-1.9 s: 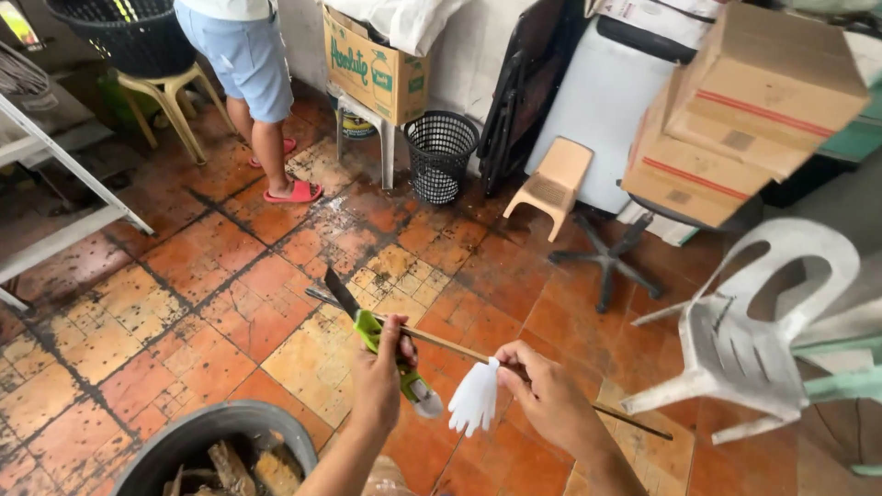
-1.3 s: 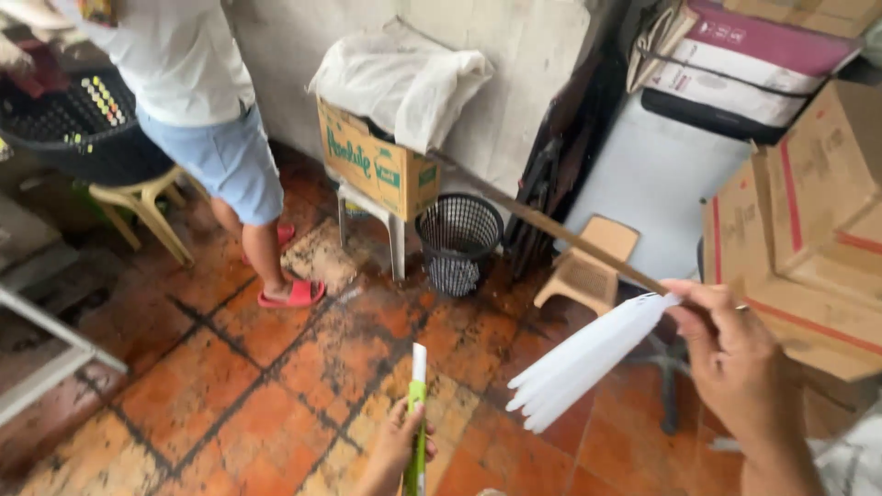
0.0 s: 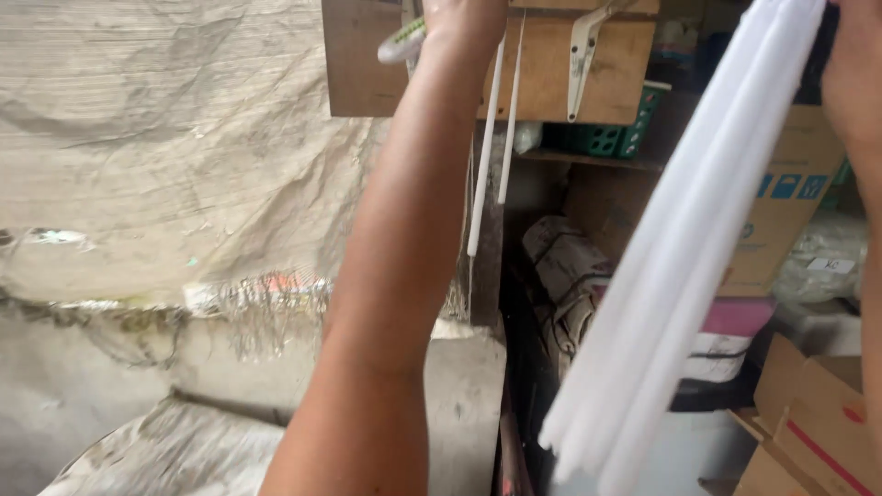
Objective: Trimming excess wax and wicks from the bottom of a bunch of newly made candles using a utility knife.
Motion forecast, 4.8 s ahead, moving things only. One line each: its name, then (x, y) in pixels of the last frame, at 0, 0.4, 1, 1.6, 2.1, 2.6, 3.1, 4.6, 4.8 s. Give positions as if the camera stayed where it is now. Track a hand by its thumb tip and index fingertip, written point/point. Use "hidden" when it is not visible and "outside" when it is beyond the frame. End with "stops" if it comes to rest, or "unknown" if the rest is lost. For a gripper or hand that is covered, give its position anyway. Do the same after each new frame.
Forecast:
green utility knife: hidden hidden (162, 10) outside (468, 59) (469, 71) (492, 96) (408, 282) (408, 284)
bunch of white candles: hidden hidden (482, 146) (490, 178) (465, 193) (484, 191) (496, 191) (486, 179) (485, 175)

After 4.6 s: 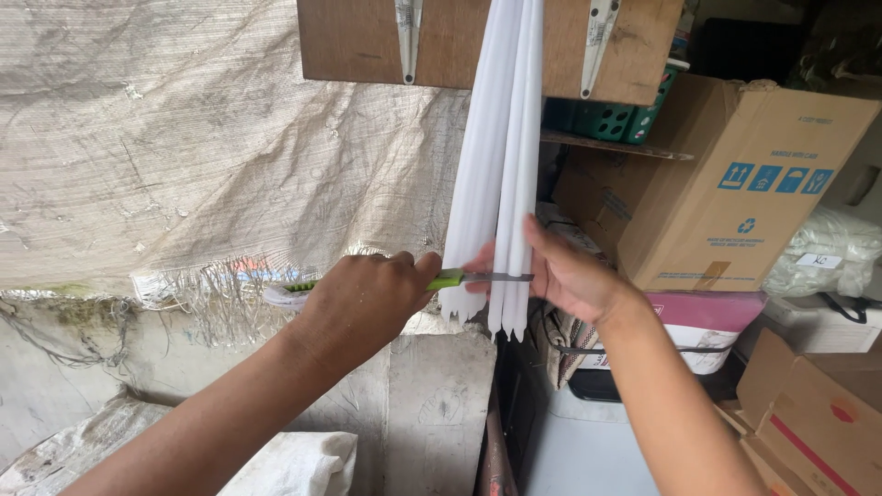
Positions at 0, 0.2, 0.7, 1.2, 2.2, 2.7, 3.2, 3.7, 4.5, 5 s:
green utility knife: (407, 284) (406, 286) (433, 289) (429, 310) (400, 299) (406, 283) (496, 181) (511, 173) (475, 192) (424, 299)
bunch of white candles: (499, 165) (498, 159) (503, 154) (494, 155) (484, 145) (504, 151) (493, 130) (500, 134) (507, 149) (497, 164)
left hand: (421, 293)/(417, 281) (424, 294)/(413, 284) (438, 301)/(449, 286) (431, 310)/(434, 292) (418, 304)/(403, 297) (427, 292)/(412, 282) (503, 205)/(476, 194) (514, 193)/(488, 186) (487, 240)/(467, 198) (443, 309)/(422, 306)
right hand: (522, 219)/(473, 259) (506, 282)/(471, 298) (501, 294)/(486, 316) (462, 452)/(456, 457) (507, 245)/(500, 262) (519, 255)/(504, 277) (477, 277)/(487, 261) (469, 277)/(475, 272) (510, 174)/(488, 189) (496, 190)/(483, 201)

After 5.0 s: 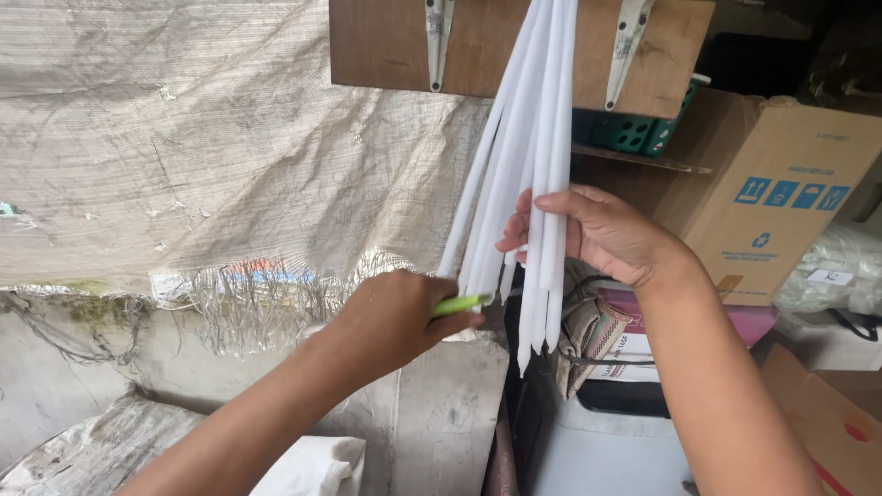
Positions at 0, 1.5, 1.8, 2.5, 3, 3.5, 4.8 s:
green utility knife: (452, 306) (437, 302) (453, 310) (523, 206) (467, 196) (443, 212) (411, 296)
bunch of white candles: (526, 172) (533, 157) (512, 149) (536, 147) (519, 146) (516, 173) (527, 171)
left hand: (472, 317)/(449, 313) (447, 296)/(452, 302) (446, 310)/(450, 315) (532, 225)/(499, 218) (477, 223)/(457, 210) (472, 255)/(452, 229) (414, 288)/(417, 288)
right hand: (532, 199)/(515, 209) (528, 311)/(511, 332) (442, 441)/(446, 463) (531, 311)/(538, 299) (480, 295)/(501, 277) (496, 258)/(452, 285) (526, 283)/(488, 300)

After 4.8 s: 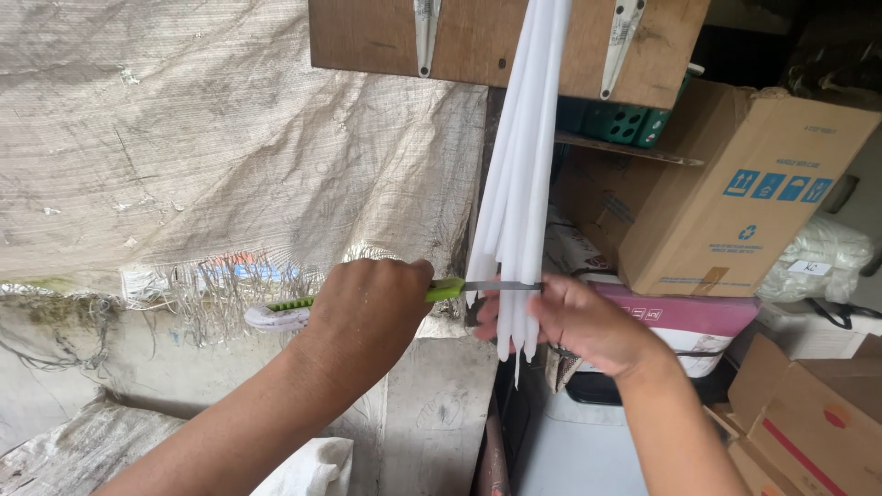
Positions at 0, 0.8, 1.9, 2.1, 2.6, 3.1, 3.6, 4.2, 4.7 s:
green utility knife: (400, 296) (411, 321) (363, 334) (366, 304) (388, 280) (443, 209) (475, 207) (380, 288) (379, 296)
bunch of white candles: (520, 165) (511, 138) (511, 133) (507, 139) (520, 143) (514, 145) (521, 135) (518, 146) (509, 144)
left hand: (403, 288)/(407, 288) (423, 325)/(413, 329) (372, 339)/(367, 337) (379, 310)/(376, 305) (407, 280)/(396, 275) (471, 238)/(449, 235) (512, 246)/(489, 257) (393, 293)/(388, 285) (400, 310)/(384, 314)
right hand: (521, 283)/(480, 300) (444, 476)/(434, 461) (484, 232)/(495, 233) (494, 242)/(489, 257) (516, 262)/(502, 284) (516, 267)/(524, 273) (506, 259)/(508, 250) (504, 259)/(487, 271) (514, 282)/(506, 304)

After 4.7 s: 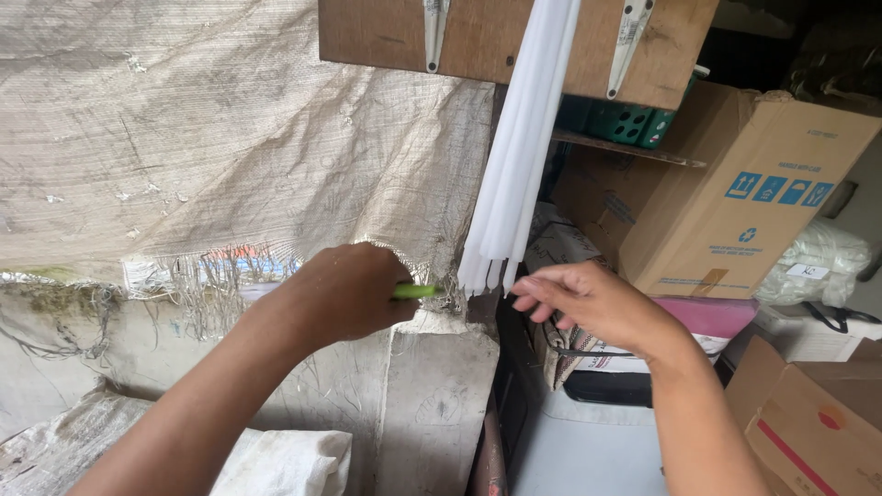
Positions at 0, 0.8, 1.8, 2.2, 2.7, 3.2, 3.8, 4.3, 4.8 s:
green utility knife: (393, 292) (528, 193) (546, 196) (534, 232) (503, 229) (508, 233) (501, 235) (454, 299) (429, 294)
bunch of white candles: (524, 145) (532, 129) (568, 150) (533, 157) (538, 164) (534, 169) (536, 153) (542, 146) (539, 170)
left hand: (413, 306)/(397, 310) (540, 205)/(512, 193) (559, 228)/(537, 183) (552, 264)/(525, 198) (541, 259)/(514, 254) (531, 261)/(506, 241) (532, 266)/(511, 236) (485, 304)/(460, 305) (438, 291)/(431, 296)
right hand: (526, 281)/(517, 302) (501, 287)/(537, 252) (595, 293)/(572, 289) (558, 148)/(510, 174) (572, 148)/(514, 164) (570, 138)/(508, 164) (542, 167)/(499, 164) (538, 208)/(514, 208) (545, 216)/(519, 224)

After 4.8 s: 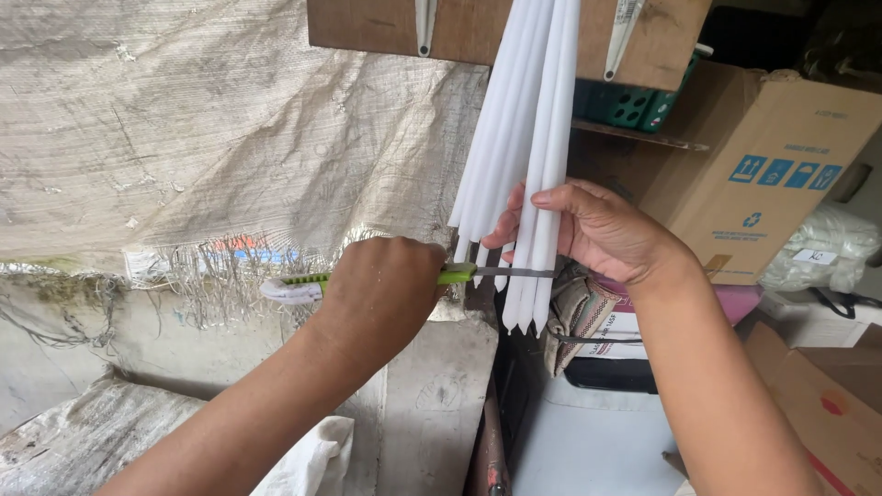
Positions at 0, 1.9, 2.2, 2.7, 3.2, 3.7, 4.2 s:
green utility knife: (416, 277) (372, 337) (361, 378) (369, 373) (424, 286) (422, 269) (405, 277)
bunch of white candles: (526, 152) (518, 122) (518, 135) (523, 125) (528, 131) (526, 142) (517, 147)
left hand: (425, 275)/(419, 279) (381, 338)/(363, 352) (377, 377)/(350, 391) (393, 370)/(368, 382) (435, 290)/(427, 289) (427, 267)/(421, 271) (427, 293)/(412, 298)

